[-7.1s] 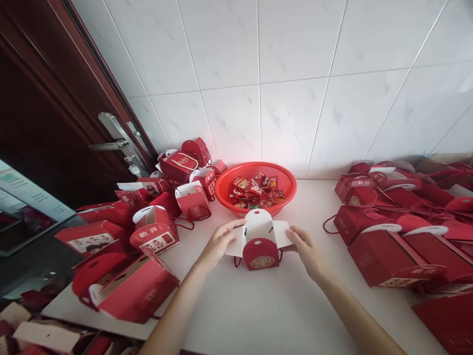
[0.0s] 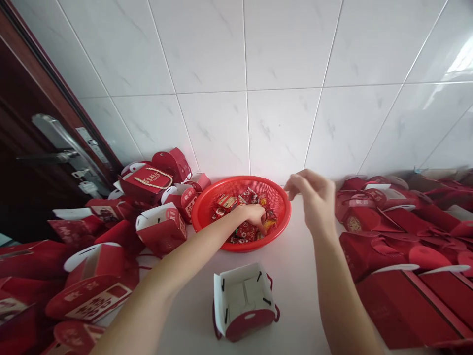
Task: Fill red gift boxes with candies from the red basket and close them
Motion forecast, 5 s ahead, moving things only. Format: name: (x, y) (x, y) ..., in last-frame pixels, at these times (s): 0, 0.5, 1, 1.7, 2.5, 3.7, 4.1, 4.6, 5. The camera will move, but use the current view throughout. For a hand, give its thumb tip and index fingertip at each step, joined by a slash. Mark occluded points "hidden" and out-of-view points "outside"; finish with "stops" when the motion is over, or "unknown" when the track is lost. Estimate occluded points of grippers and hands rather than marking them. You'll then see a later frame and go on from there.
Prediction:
red and white wrapped candy: hidden hidden hidden hidden hidden (239, 203) (243, 200) (241, 188) (244, 198)
left hand: (263, 236)/(259, 231) (244, 218)/(251, 219) (257, 222)/(261, 222) (257, 202)/(264, 197) (247, 216)/(253, 214) (237, 200)/(242, 200) (246, 192)/(249, 195) (245, 188)/(248, 187) (255, 202)/(252, 187)
right hand: (291, 178)/(289, 190) (267, 197)/(269, 204) (268, 198)/(268, 203) (264, 196)/(265, 194) (265, 186)/(266, 188) (258, 192)/(269, 198) (258, 192)/(267, 197) (259, 191)/(265, 195) (256, 191)/(261, 195)

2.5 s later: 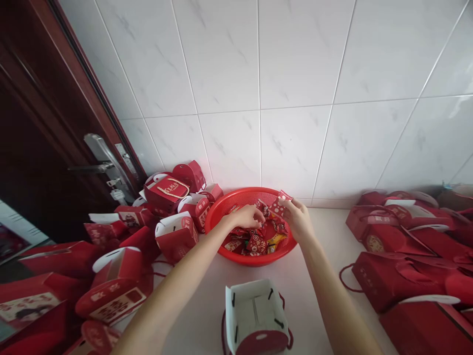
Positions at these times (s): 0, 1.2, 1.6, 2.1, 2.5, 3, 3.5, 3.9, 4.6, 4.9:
bunch of red wrapped candies: (284, 202) (278, 207) (278, 206) (277, 206) (274, 208) (272, 203) (280, 200) (279, 211) (279, 203) (285, 202)
red and white wrapped candy: hidden (252, 214) (255, 211) (255, 199) (257, 209) (255, 207) (258, 202) (259, 207) stops
left hand: (259, 228)/(265, 226) (250, 211)/(255, 211) (259, 203)/(262, 206) (259, 199)/(261, 198) (268, 214)/(265, 198) (260, 216)/(259, 191) (261, 211)/(254, 191) (259, 212)/(262, 201) (259, 210)/(256, 196) (259, 211)/(254, 195)
right hand: (278, 199)/(279, 201) (271, 204)/(283, 211) (271, 203)/(280, 209) (273, 203)/(278, 207) (270, 203)/(274, 207) (264, 208)/(269, 201) (275, 196)/(274, 199) (275, 193)/(270, 201) (267, 209)/(270, 201) (273, 203)/(274, 199)

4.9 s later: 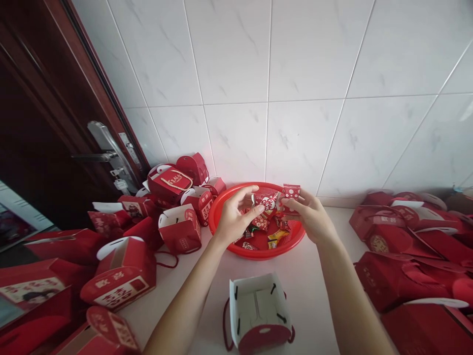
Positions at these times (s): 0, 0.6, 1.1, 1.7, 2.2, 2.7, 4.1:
bunch of red wrapped candies: (291, 197) (298, 196) (297, 198) (296, 199) (285, 203) (289, 202) (301, 198)
red and white wrapped candy: (265, 201) (242, 186) (240, 175) (263, 201) (267, 208) hidden hidden
left hand: (264, 206)/(259, 189) (249, 196)/(249, 187) (241, 184)/(240, 175) (251, 198)/(246, 185) (268, 216)/(262, 194) (241, 241)/(244, 235) (266, 237)/(261, 239)
right hand: (280, 198)/(280, 194) (287, 195)/(291, 195) (287, 195)/(289, 195) (286, 193)/(286, 195) (274, 207)/(274, 200) (276, 210)/(280, 201) (289, 203)/(289, 194)

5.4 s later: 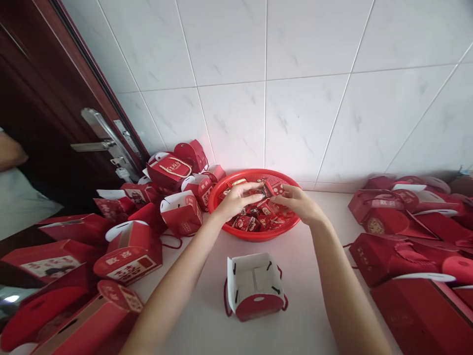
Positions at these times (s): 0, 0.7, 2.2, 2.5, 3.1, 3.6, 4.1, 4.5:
bunch of red wrapped candies: (282, 192) (290, 184) (294, 185) (292, 185) (275, 188) (281, 184) stops
small red wrapped candy: hidden hidden (265, 203) (264, 185) (262, 186) hidden hidden hidden
gold and red wrapped candy: hidden hidden hidden hidden hidden (259, 215) (256, 199) (259, 194)
left hand: (265, 196)/(267, 186) (250, 221)/(257, 207) (267, 209)/(264, 208) (261, 188)/(261, 185) (262, 194)/(261, 183) (259, 228)/(262, 225) (257, 201)/(260, 201) (259, 199)/(256, 193)
right hand: (268, 198)/(270, 197) (283, 177)/(285, 179) (287, 170)/(286, 178) (282, 172)/(283, 179) (265, 192)/(268, 191) (269, 187)/(276, 189) (274, 183)/(277, 186) (274, 183)/(278, 186)

